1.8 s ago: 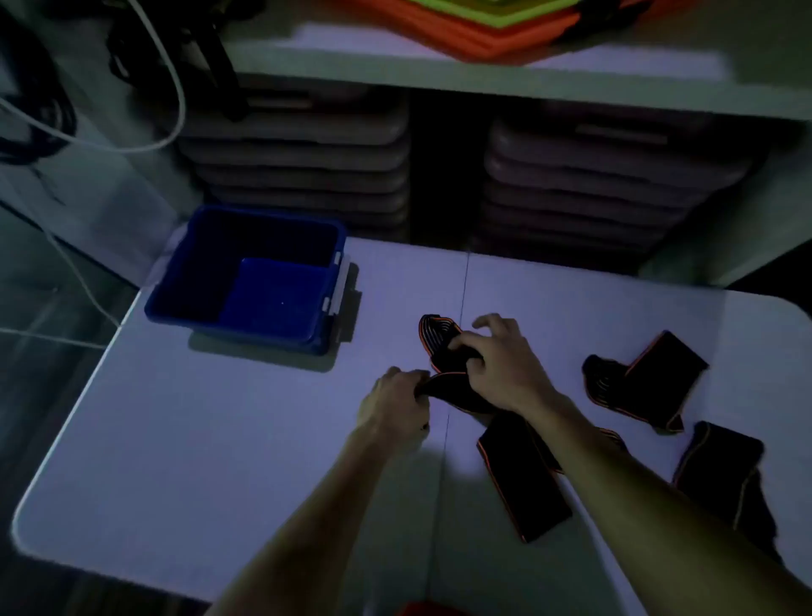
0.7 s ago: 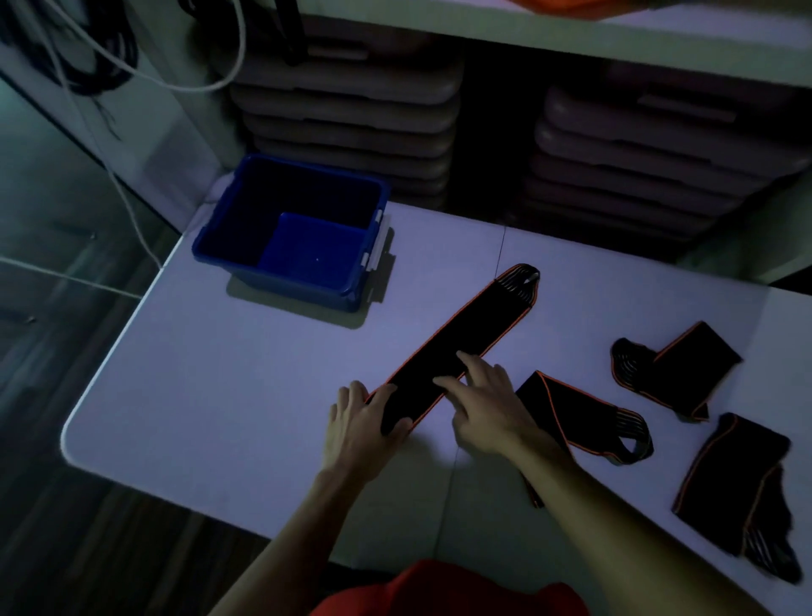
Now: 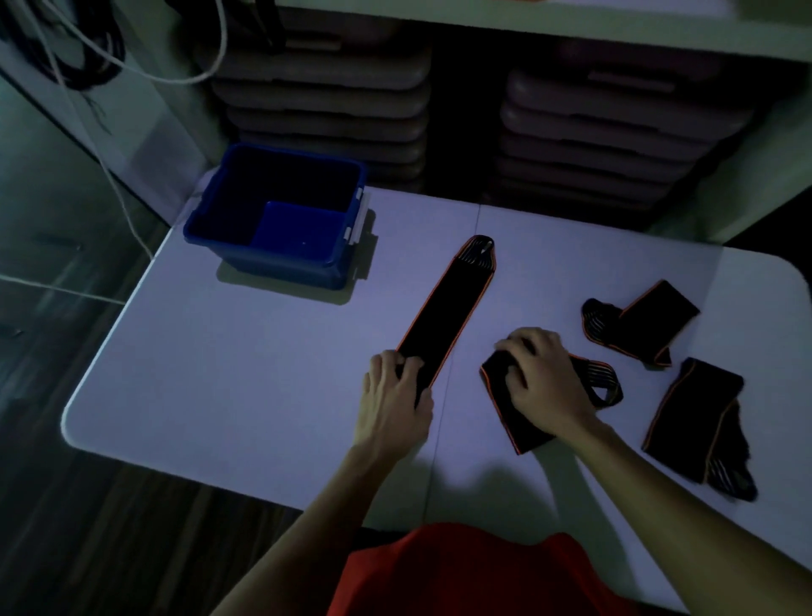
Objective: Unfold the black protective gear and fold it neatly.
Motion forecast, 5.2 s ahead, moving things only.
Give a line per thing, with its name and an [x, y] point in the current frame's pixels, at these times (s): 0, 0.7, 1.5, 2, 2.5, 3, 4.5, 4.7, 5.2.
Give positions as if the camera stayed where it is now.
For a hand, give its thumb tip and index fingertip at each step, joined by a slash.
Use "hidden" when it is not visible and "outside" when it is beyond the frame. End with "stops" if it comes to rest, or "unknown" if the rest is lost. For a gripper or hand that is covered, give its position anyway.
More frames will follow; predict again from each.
black wrap with orange trim: [445, 315] [461, 331] [461, 331] hidden hidden hidden hidden hidden hidden
black wrap with orange trim: [510, 385] [573, 367] [581, 370] [418, 329] [418, 310] [429, 308] [440, 291] [432, 312] [417, 346]
left hand: [427, 393]/[416, 367] [558, 422]/[540, 393] [469, 367]/[466, 372] [375, 404]/[374, 399] [415, 327]/[412, 304] [454, 261]/[452, 237] [470, 253]/[455, 245] [435, 301]/[423, 296] [371, 401]/[379, 395]
right hand: [513, 371]/[502, 348] [597, 403]/[601, 388] [613, 323]/[611, 296] [475, 253]/[466, 242] [478, 296]/[470, 280] [481, 276]/[481, 255] [489, 264]/[504, 259] [474, 327]/[477, 331] [424, 408]/[429, 422]

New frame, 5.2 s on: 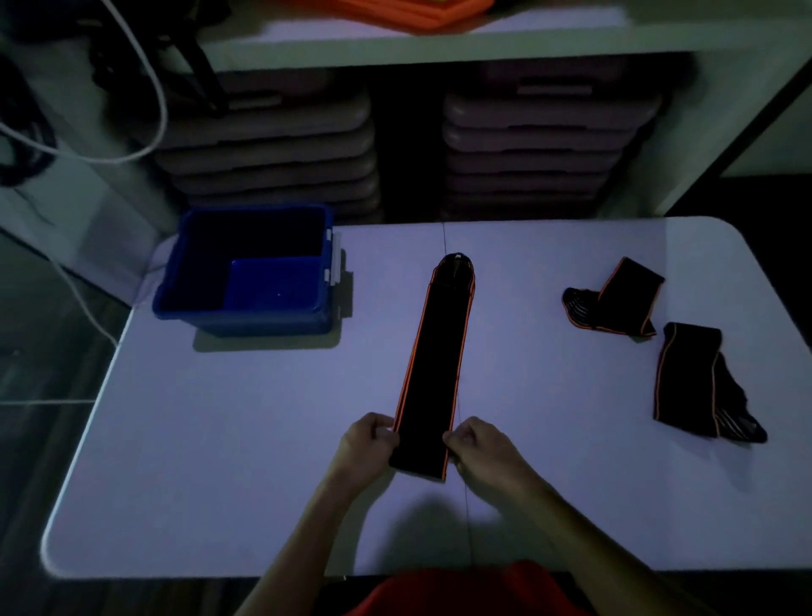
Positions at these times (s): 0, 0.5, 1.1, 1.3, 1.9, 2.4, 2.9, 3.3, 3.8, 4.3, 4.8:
black wrap with orange trim: [436, 368] [451, 378] [448, 383] [449, 384] [450, 381] [451, 377] [451, 371] [448, 362] [456, 357] stops
left hand: [389, 437]/[395, 429] [419, 443]/[433, 448] [421, 455]/[410, 447] [420, 454]/[407, 450] [433, 473]/[437, 443] [435, 501]/[446, 470] [434, 480]/[437, 474] [441, 452]/[442, 427] [433, 454]/[445, 419] [441, 433]/[442, 411] [445, 428]/[443, 422]
right hand: [445, 431]/[453, 444] [472, 447]/[484, 449] [461, 451]/[474, 448] [459, 482]/[457, 451] [466, 482]/[477, 441] [460, 504]/[452, 453] [467, 476]/[455, 455] [468, 441]/[459, 439] [466, 451]/[451, 414] [469, 436]/[458, 435] [448, 463]/[449, 428]

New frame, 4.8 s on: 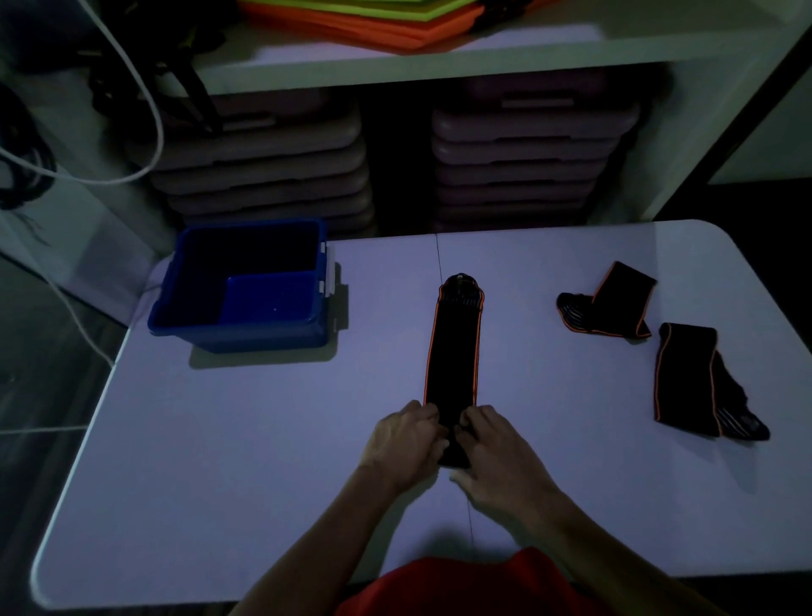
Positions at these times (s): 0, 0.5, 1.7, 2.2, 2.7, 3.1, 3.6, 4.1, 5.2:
black wrap with orange trim: [454, 366] [436, 362] [455, 366] [455, 365] [456, 362] [455, 358] [456, 350] [457, 346] [456, 327]
left hand: [444, 436]/[442, 430] [443, 446]/[441, 426] [445, 423]/[449, 376] [446, 423]/[456, 384] [446, 419]/[458, 384] [454, 432]/[448, 404] [451, 395]/[444, 386] [442, 383]/[442, 363] [448, 325]/[427, 320]
right hand: [448, 472]/[448, 436] [475, 449]/[456, 434] [455, 424]/[464, 396] [460, 434]/[468, 390] [461, 455]/[461, 409] [463, 426]/[464, 409] [460, 416]/[460, 390] [473, 385]/[465, 364] [467, 349]/[473, 327]

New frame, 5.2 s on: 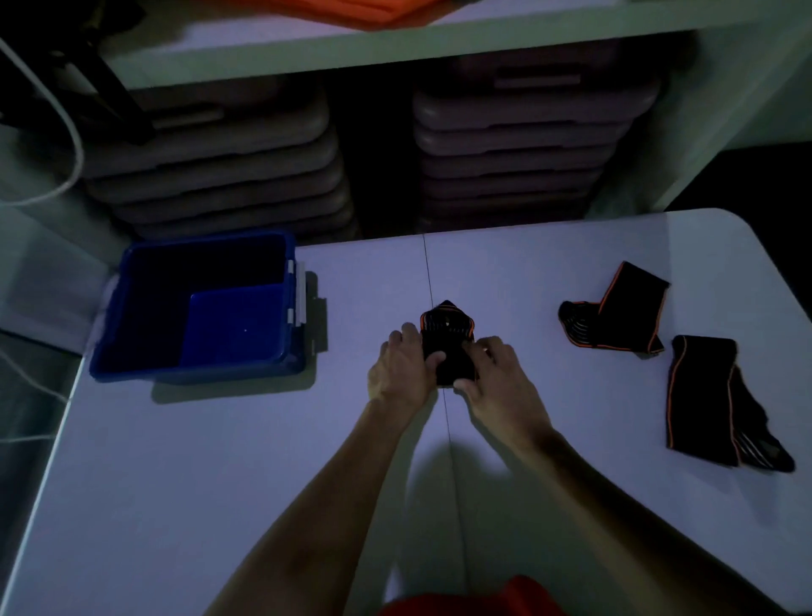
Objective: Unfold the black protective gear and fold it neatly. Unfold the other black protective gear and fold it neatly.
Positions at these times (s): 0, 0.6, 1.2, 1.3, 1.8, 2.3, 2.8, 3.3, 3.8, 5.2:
black wrap with orange trim: [448, 345] [454, 356] [278, 469] [258, 486] [257, 489] [249, 497] stops
black wrap with orange trim: [622, 311] [622, 311] [622, 311] [622, 311] [622, 311] [622, 311] [622, 311] [603, 318] [643, 327] [562, 393]
left hand: [439, 350]/[414, 342] [445, 366]/[426, 357] [258, 483]/[239, 481] [239, 499]/[227, 495] [225, 506]/[179, 503] [455, 399]/[444, 385] [593, 336]/[557, 341] [566, 311]/[552, 315] [655, 243]/[641, 239] [507, 456]/[520, 446]
right hand: [460, 377]/[467, 350] [462, 380]/[476, 363] [295, 502]/[294, 473] [271, 512]/[275, 480] [277, 502]/[287, 465] [505, 426]/[499, 417] [660, 367]/[648, 340] [672, 349]/[660, 332] [693, 267]/[691, 240] [568, 392]/[556, 375]

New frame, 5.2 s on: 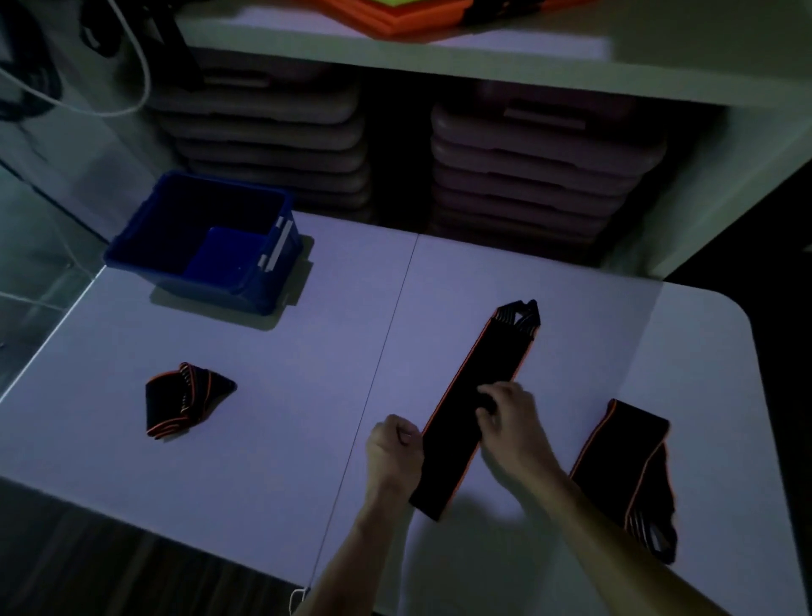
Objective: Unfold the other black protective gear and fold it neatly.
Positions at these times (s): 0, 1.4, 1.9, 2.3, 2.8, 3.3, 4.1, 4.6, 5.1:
black wrap with orange trim: [469, 404] [494, 386] [494, 386] [494, 386] hidden hidden hidden hidden hidden
black wrap with orange trim: [628, 472] [632, 443] [510, 428] [480, 426] [482, 405] [484, 399] [472, 389] stops
left hand: [402, 443]/[416, 438] [586, 437]/[601, 438] [452, 463]/[435, 474] [510, 372]/[509, 324] [482, 315]/[485, 312] [482, 284]/[488, 288] [473, 280]/[479, 280] [471, 290]/[462, 285] [455, 398]/[448, 389]
right hand: [480, 408]/[479, 391] [673, 500]/[681, 503] [584, 325]/[587, 322] [506, 344]/[505, 317] [538, 320]/[521, 326] [524, 294]/[518, 290] [520, 291]/[512, 283] [510, 314]/[508, 302] [485, 453]/[494, 454]

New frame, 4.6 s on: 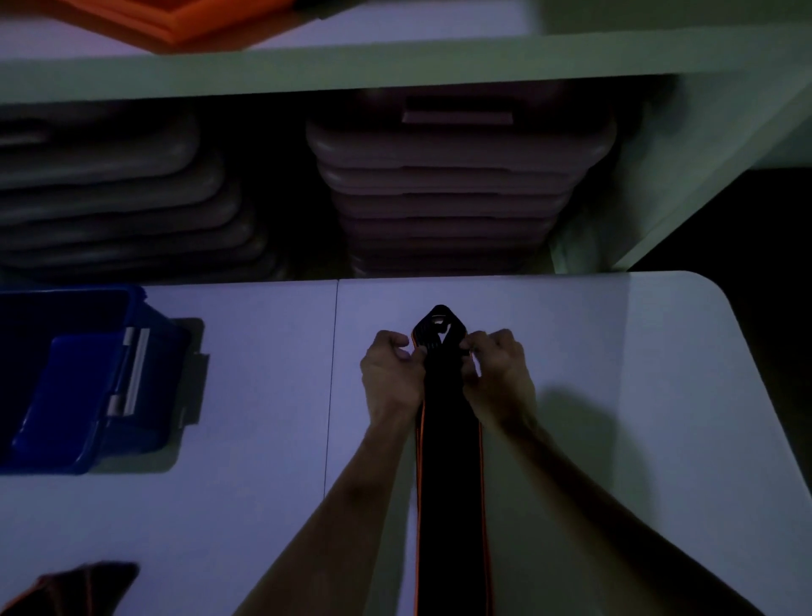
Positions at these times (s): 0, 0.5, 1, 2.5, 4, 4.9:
black wrap with orange trim: [450, 467] [449, 479] [454, 486] [453, 499] [455, 479] [452, 489]
left hand: [418, 347]/[406, 342] [431, 507]/[420, 495] [434, 592]/outside outside outside/[448, 537] outside/[449, 551]
right hand: [471, 364]/[466, 348] [485, 566]/[496, 567] outside outside [480, 601]/[478, 569] outside/[472, 582]

